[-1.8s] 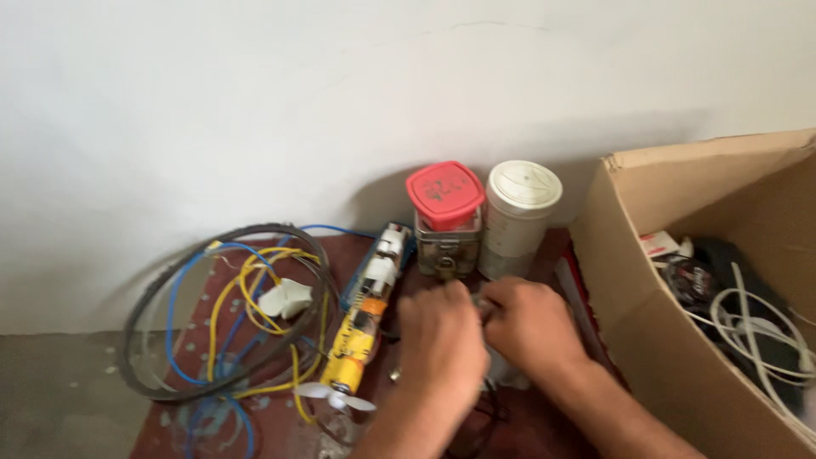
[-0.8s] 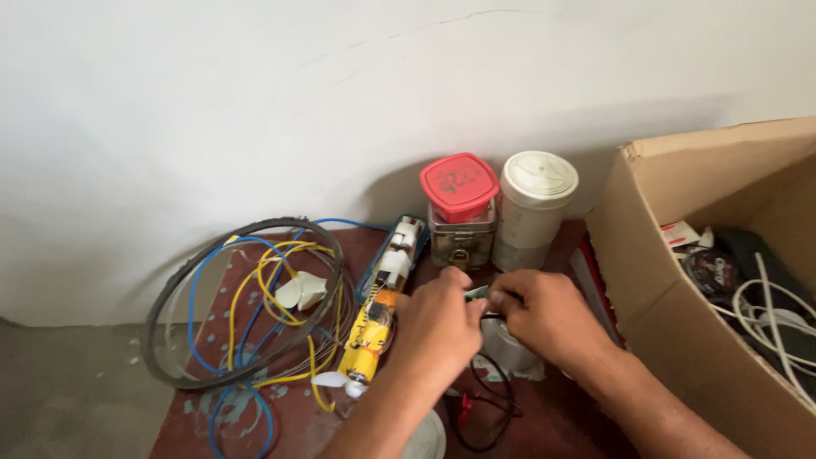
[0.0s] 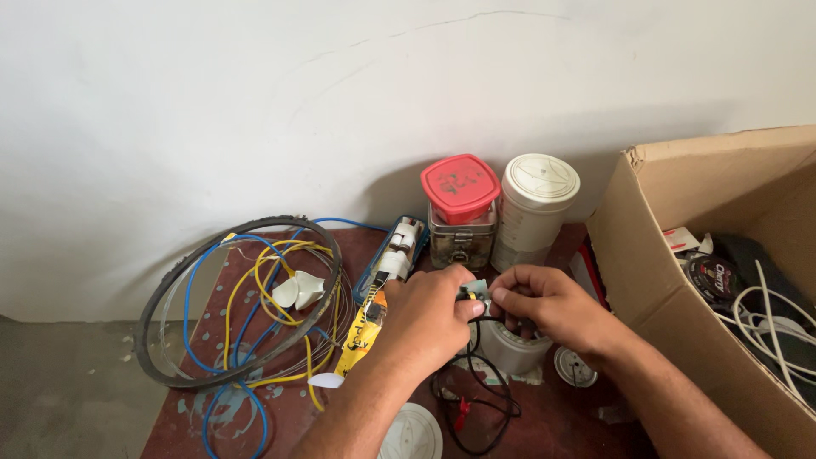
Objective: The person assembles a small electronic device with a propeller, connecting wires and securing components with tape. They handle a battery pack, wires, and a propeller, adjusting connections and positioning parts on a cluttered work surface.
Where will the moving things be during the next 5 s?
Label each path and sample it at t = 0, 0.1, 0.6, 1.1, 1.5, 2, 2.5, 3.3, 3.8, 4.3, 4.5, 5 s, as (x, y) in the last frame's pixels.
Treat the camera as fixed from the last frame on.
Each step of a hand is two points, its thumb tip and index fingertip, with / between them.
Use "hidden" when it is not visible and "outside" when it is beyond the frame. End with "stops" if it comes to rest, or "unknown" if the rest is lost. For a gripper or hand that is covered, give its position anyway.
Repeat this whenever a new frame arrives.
small black battery with green wires: (514, 319) (513, 318) (515, 321) (514, 318) (515, 327) (509, 323) (509, 317) (513, 302) (508, 305) (507, 316) (513, 322) (513, 301)
left hand: (479, 308)/(472, 287) (477, 305)/(467, 280) (478, 305)/(473, 285) (485, 316)/(482, 290) (465, 291)/(464, 293) (475, 302)/(469, 281) (466, 310)/(474, 299) (464, 318)/(472, 299) (462, 322)/(468, 306) (462, 314)/(470, 294) (461, 311)/(461, 290) (466, 302)/(462, 285)

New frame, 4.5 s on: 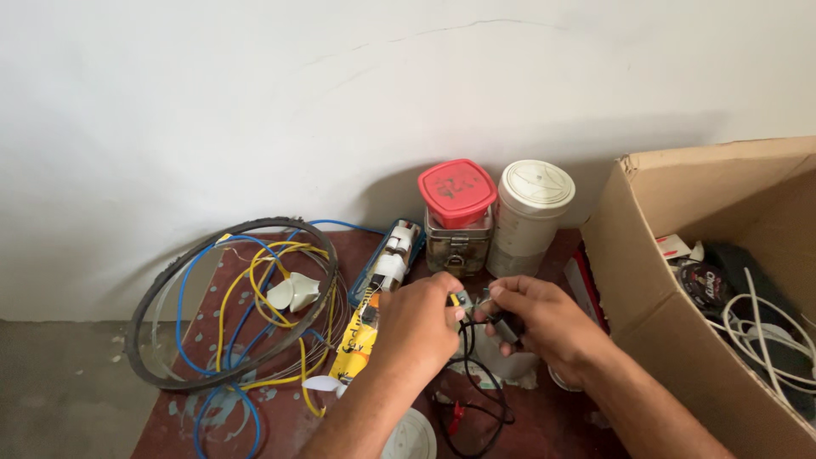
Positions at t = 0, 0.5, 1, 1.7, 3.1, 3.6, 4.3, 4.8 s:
small black battery with green wires: (507, 328) (508, 307) (502, 314) (501, 319) (505, 317) (505, 319) (511, 319) (509, 326)
small green circuit board with black cable: (460, 301) (461, 301) (473, 313) hidden hidden hidden hidden hidden
left hand: (457, 316)/(457, 295) (461, 307)/(458, 290) (454, 331)/(460, 310) (463, 334)/(460, 314) (455, 329)/(460, 320) (456, 333)/(463, 322) (465, 327)/(471, 318) (460, 334)/(467, 327)
right hand: (496, 289)/(485, 294) (481, 312)/(477, 308) (484, 311)/(482, 294) (478, 314)/(481, 303) (485, 321)/(484, 306) (485, 322)/(482, 304) (488, 322)/(486, 308) (488, 327)/(488, 313)

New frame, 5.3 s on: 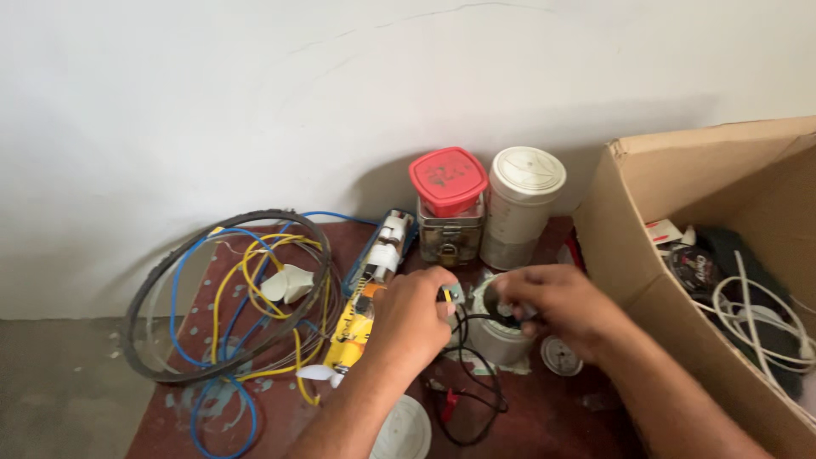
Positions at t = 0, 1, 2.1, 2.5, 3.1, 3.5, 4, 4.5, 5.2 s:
small black battery with green wires: (513, 310) (506, 302) (513, 309) (504, 299) (501, 306) (501, 308) (509, 311) (447, 307) (371, 301)
small green circuit board with black cable: (451, 295) (457, 299) (472, 302) (465, 298) (455, 292) (477, 305) (458, 311) stops
left hand: (447, 309)/(453, 279) (483, 293)/(470, 285) (468, 286)/(469, 286) (477, 285)/(459, 291) (480, 286)/(476, 259) (462, 283)/(461, 287) (427, 261)/(431, 269) (449, 289)/(438, 291) (367, 274)/(364, 272)
right hand: (505, 287)/(495, 291) (512, 267)/(479, 268) (492, 286)/(480, 273) (483, 299)/(475, 299) (488, 306)/(475, 282) (486, 284)/(478, 291) (491, 274)/(477, 290) (463, 269)/(443, 272) (386, 279)/(377, 281)

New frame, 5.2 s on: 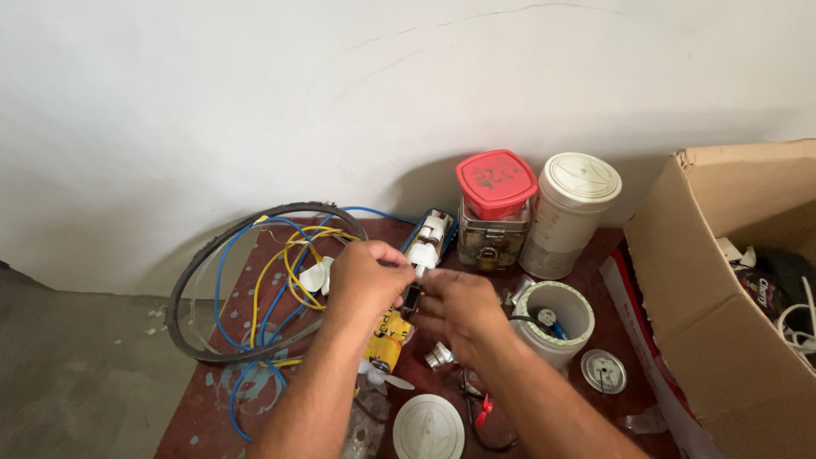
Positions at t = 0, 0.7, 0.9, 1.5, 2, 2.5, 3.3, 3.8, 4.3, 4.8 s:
yellow and white taped propeller device: (402, 309) (402, 309) (402, 309) (402, 309) (407, 300) (435, 288) (552, 338) (547, 330) (567, 332) (567, 332)
small black battery with green wires: (412, 297) (411, 298) (420, 297) (381, 252) (387, 272) (397, 250) (475, 262) (498, 271) (539, 280) (545, 313)
left hand: (410, 270)/(407, 268) (409, 272)/(407, 266) (415, 272)/(414, 266) (388, 262)/(379, 252) (393, 278)/(399, 274) (406, 255)/(409, 248) (484, 271)/(480, 252) (507, 278)/(508, 255) (549, 294)/(542, 267) (572, 300)/(568, 305)
right hand: (428, 276)/(418, 278) (429, 282)/(425, 283) (436, 278)/(433, 276) (447, 267)/(440, 267) (424, 281)/(425, 280) (433, 269)/(437, 249) (555, 333)/(567, 325) (567, 343)/(558, 336) (592, 309)/(575, 304) (588, 317)/(566, 317)

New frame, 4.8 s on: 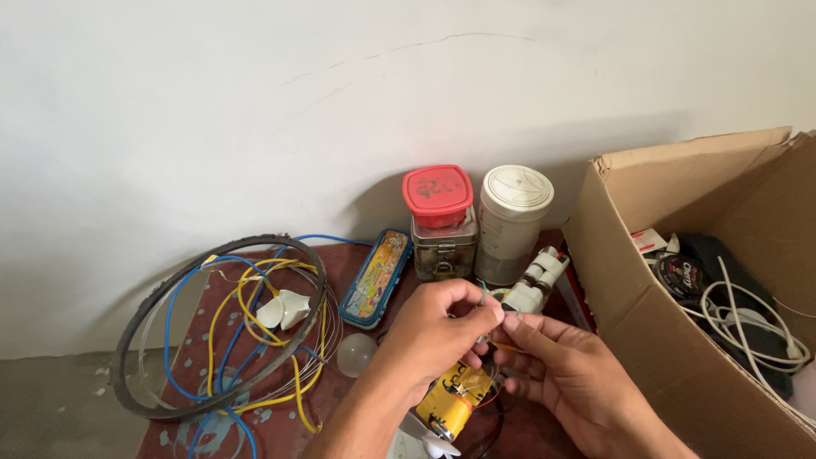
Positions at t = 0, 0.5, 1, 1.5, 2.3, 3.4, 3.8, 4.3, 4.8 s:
yellow and white taped propeller device: (488, 347) (488, 347) (488, 347) (488, 347) (488, 347) (488, 347) (488, 347) (486, 317) (552, 273)
small black battery with green wires: (482, 325) (455, 305) (443, 289) (489, 307) (492, 323) (426, 293) (421, 291) (374, 262) (491, 326)
left hand: (501, 310)/(501, 315) (462, 278)/(466, 289) (450, 264)/(452, 266) (488, 284)/(490, 276) (481, 291)/(483, 292) (422, 256)/(426, 259) (415, 254)/(419, 255) (356, 232)/(361, 236) (520, 336)/(519, 305)
right hand: (521, 324)/(503, 326) (510, 302)/(497, 302) (522, 294)/(517, 287) (515, 299)/(496, 301) (522, 289)/(500, 293) (494, 410)/(443, 376) (477, 443)/(431, 389) (482, 345)/(461, 297) (523, 256)/(566, 205)

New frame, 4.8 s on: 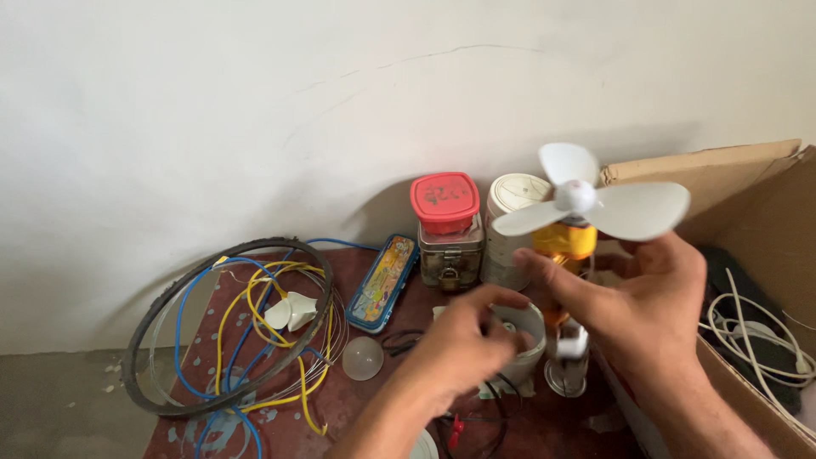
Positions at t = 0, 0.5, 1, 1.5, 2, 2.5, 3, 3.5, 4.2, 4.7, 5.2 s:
yellow and white taped propeller device: (565, 280) (520, 312) (515, 305) (513, 317) (510, 336) (505, 343) (506, 341) (504, 341) (500, 355) (497, 358) (497, 350)
left hand: (529, 343)/(527, 311) (529, 337)/(526, 351) (499, 295)/(504, 328) (503, 313)/(498, 341) (492, 332)/(492, 360) (488, 339)/(481, 365) (486, 336)/(478, 362) (488, 333)/(477, 359) (463, 348)/(458, 363) (471, 331)/(470, 331) (467, 324)/(470, 326)
right hand: (534, 263)/(579, 212) (568, 226)/(515, 250) (523, 274)/(475, 287) (522, 288)/(481, 305) (542, 314)/(537, 326) (527, 301)/(528, 321) (538, 294)/(520, 310) (525, 325)/(519, 324) (512, 333)/(495, 333) (507, 334)/(497, 331) (508, 324)/(492, 328)

